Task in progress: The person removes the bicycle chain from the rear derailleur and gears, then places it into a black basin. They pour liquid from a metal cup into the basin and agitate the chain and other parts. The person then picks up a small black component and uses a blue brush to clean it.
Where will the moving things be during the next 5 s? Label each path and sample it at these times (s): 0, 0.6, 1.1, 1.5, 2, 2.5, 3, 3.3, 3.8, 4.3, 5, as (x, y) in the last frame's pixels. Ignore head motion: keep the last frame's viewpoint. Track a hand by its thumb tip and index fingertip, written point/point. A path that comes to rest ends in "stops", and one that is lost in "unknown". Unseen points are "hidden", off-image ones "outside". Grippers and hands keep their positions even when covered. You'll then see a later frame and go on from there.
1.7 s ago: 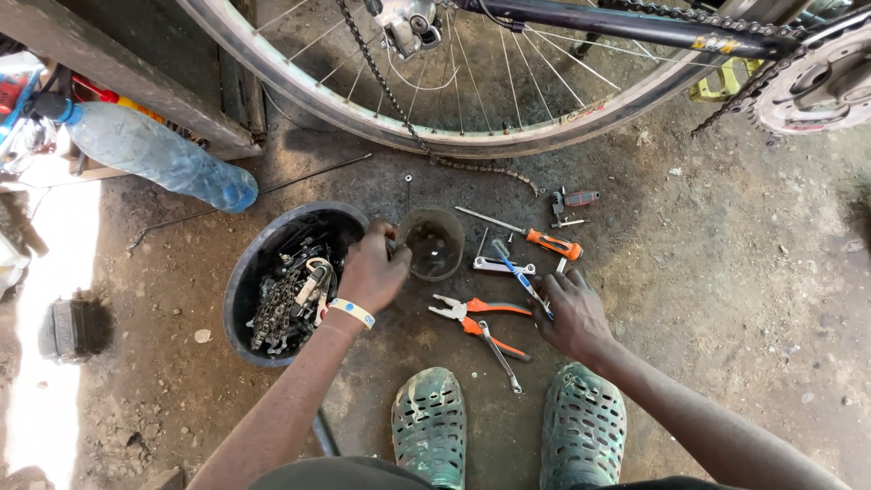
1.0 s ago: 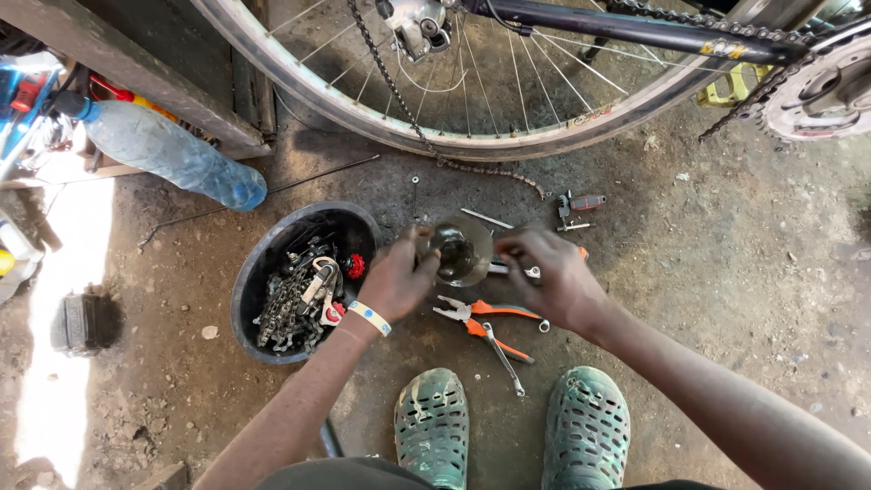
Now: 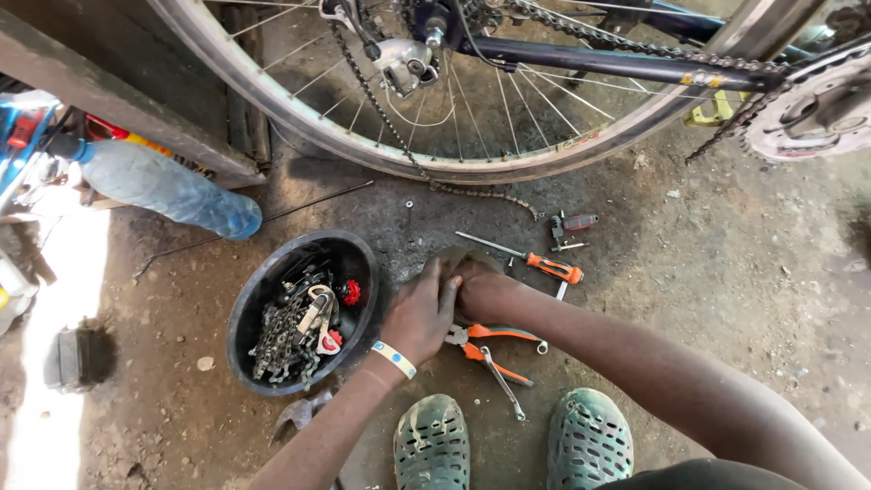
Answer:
translucent cut-bottle cup: (457, 269) (457, 270) (464, 272) (467, 272) (473, 278) (471, 277) (476, 278) (482, 278) (478, 281) (480, 283) (467, 273)
left hand: (452, 282)/(445, 266) (464, 284)/(455, 268) (479, 287)/(463, 271) (480, 291)/(465, 276) (485, 296)/(470, 278) (488, 296)/(471, 277) (479, 301)/(470, 277) (477, 296)/(469, 272) (475, 306)/(469, 279) (476, 295)/(465, 273) (413, 238)/(444, 253)
right hand: (454, 305)/(463, 298) (445, 309)/(452, 302) (451, 313)/(460, 307) (460, 317)/(467, 310) (461, 310)/(468, 311) (464, 301)/(472, 298) (476, 310)/(484, 306) (487, 325)/(483, 307) (475, 330)/(479, 325) (477, 315)/(480, 310) (481, 306)/(484, 302)

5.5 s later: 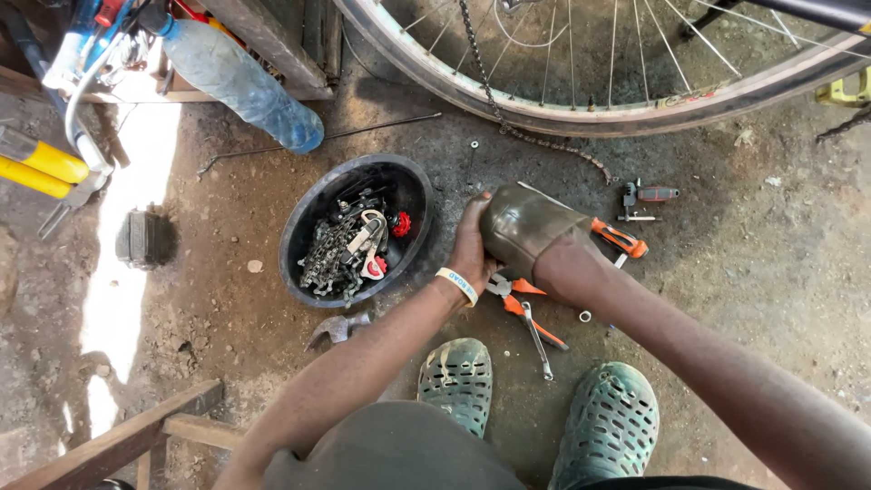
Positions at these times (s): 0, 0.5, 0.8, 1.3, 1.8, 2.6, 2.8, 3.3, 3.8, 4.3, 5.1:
translucent cut-bottle cup: (528, 230) (521, 227) (526, 233) (525, 242) (519, 267) (516, 273) (509, 267) (511, 276) (509, 255) (528, 283) (504, 239)
left hand: (492, 191)/(500, 206) (487, 190)/(496, 201) (490, 196)/(504, 211) (497, 201)/(502, 216) (502, 227)/(505, 239) (497, 226)/(495, 236) (492, 228)/(493, 239) (489, 232)/(493, 243) (484, 222)/(500, 236) (492, 251)/(513, 273) (459, 214)/(498, 242)
right hand: (515, 274)/(518, 268) (506, 262)/(502, 253) (500, 268)/(506, 259) (523, 280)/(523, 270) (530, 295)/(526, 281) (500, 309)/(492, 294) (505, 294)/(496, 281) (510, 295)/(499, 284) (509, 302)/(499, 285) (514, 310)/(515, 304) (504, 271)/(500, 269)

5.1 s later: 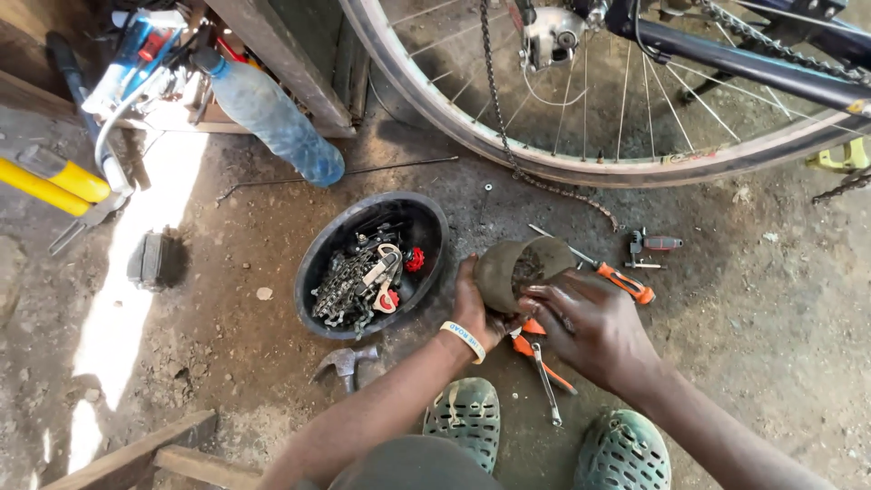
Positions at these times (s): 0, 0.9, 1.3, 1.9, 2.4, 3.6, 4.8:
translucent cut-bottle cup: (523, 274) (520, 219) (399, 110) (372, 123) stops
black plastic basin: (373, 265) (373, 265) (373, 265) (378, 261) (362, 260) (291, 247) (422, 253)
left hand: (476, 248)/(511, 277) (465, 226)/(500, 248) (367, 196)/(362, 184) (340, 232)/(323, 216) (309, 239)/(303, 240) (247, 265)/(247, 276) (382, 228)/(375, 230)
right hand: (528, 303)/(523, 301) (552, 230)/(533, 222) (415, 113)/(419, 120) (400, 127)/(374, 120) (393, 133)/(389, 104) (483, 187)/(488, 180) (477, 253)/(478, 242)

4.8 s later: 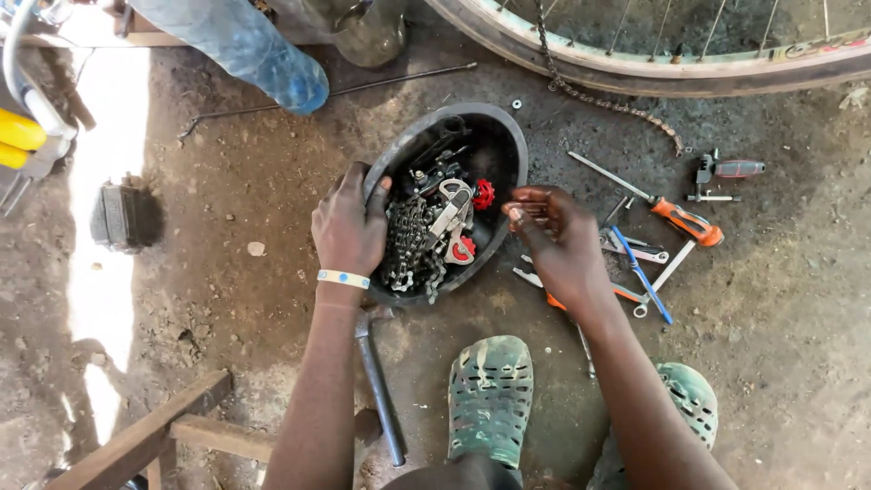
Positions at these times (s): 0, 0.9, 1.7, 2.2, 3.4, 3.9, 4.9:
bundle of bicycle chains: (410, 242) (410, 242) (429, 166) (550, 94) (516, 170) (498, 184) (478, 210)
left hand: (386, 179)/(378, 180) (354, 164)/(368, 167) (351, 156)/(367, 162) (351, 161)/(331, 152) (434, 269)/(402, 218) (386, 256)/(373, 207) (419, 289)/(410, 252)
right hand: (512, 212)/(513, 195) (430, 266)/(404, 204) (415, 183)/(422, 164) (544, 95)/(537, 92) (504, 186)/(508, 177) (472, 175)/(478, 183) (474, 204)/(472, 206)

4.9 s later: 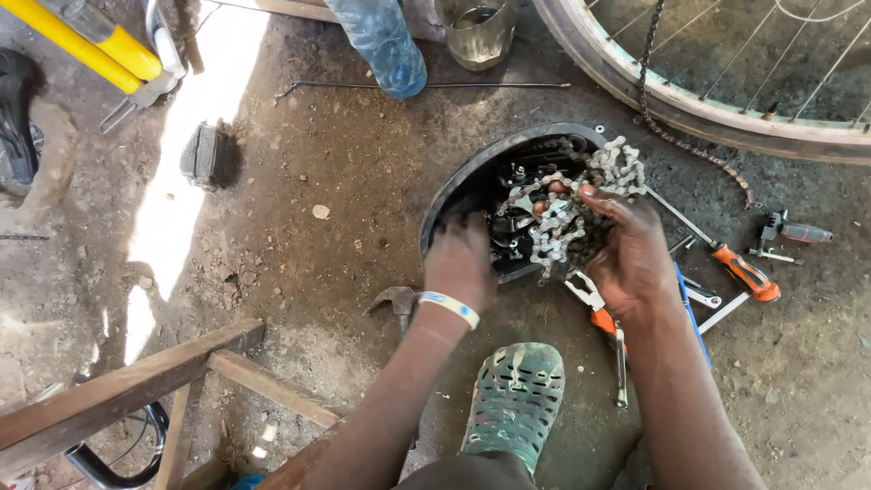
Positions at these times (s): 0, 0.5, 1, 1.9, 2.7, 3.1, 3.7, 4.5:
bundle of bicycle chains: (572, 204) (574, 207) (576, 207) (537, 195) (633, 144) (684, 121) (685, 124) (559, 146)
left hand: (481, 275)/(480, 238) (491, 271)/(479, 240) (475, 244)/(483, 221) (552, 192)/(570, 149) (421, 91)/(431, 88) (483, 254)/(478, 189) (440, 185)/(442, 152) (545, 87)/(526, 42)
right hand: (576, 194)/(571, 198) (580, 197)/(577, 200) (577, 194)/(568, 190) (536, 236)/(529, 160) (609, 141)/(642, 88) (867, 80)/(780, 1) (760, 46)/(726, 4) (549, 184)/(559, 64)

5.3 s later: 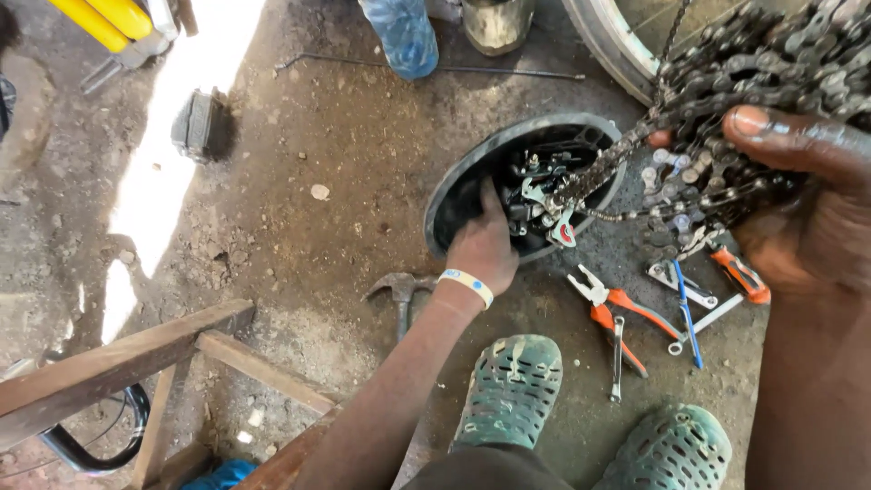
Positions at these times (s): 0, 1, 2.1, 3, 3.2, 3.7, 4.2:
bundle of bicycle chains: (742, 116) (620, 155) (546, 195) stops
silver derailleur with red pulleys: (554, 211) (554, 211) (554, 211) (574, 195) (578, 192) (614, 193) (631, 211)
left hand: (501, 253)/(488, 178) (450, 209)/(455, 185) (497, 202)/(494, 174) (535, 174)/(569, 141) (540, 172)/(565, 143) (553, 164)/(553, 144) (541, 154)/(558, 150)
right hand: (740, 131)/(726, 104) (597, 177)/(618, 138) (551, 171)/(560, 144) (555, 223)/(571, 182) (556, 218)/(560, 201) (618, 201)/(612, 189) (664, 207)/(662, 200)

